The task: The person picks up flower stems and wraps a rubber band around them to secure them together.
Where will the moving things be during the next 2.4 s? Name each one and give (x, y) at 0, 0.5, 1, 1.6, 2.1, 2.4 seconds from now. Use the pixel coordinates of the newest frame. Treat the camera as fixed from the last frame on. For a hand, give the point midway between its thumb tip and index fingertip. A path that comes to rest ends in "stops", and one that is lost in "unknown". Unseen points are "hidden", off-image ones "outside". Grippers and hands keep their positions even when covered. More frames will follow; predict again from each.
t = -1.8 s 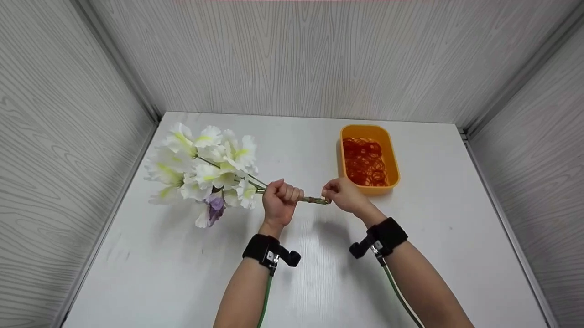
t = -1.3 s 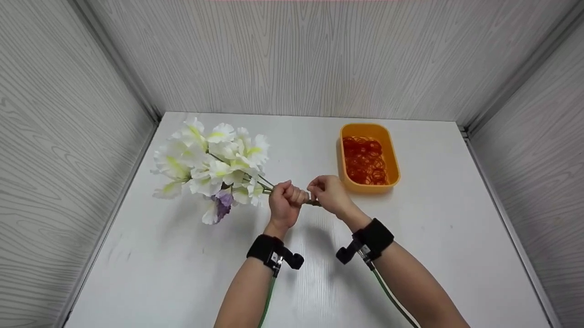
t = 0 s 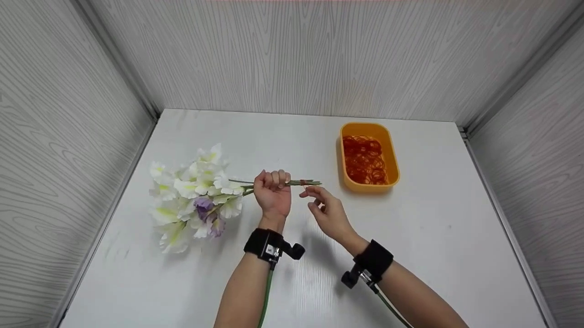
bunch of white and purple flowers: (216, 195) (217, 193) (218, 194) (217, 188) (212, 179) (195, 178)
right hand: (303, 192) (302, 197) (304, 196) (316, 183) (320, 180) (329, 178)

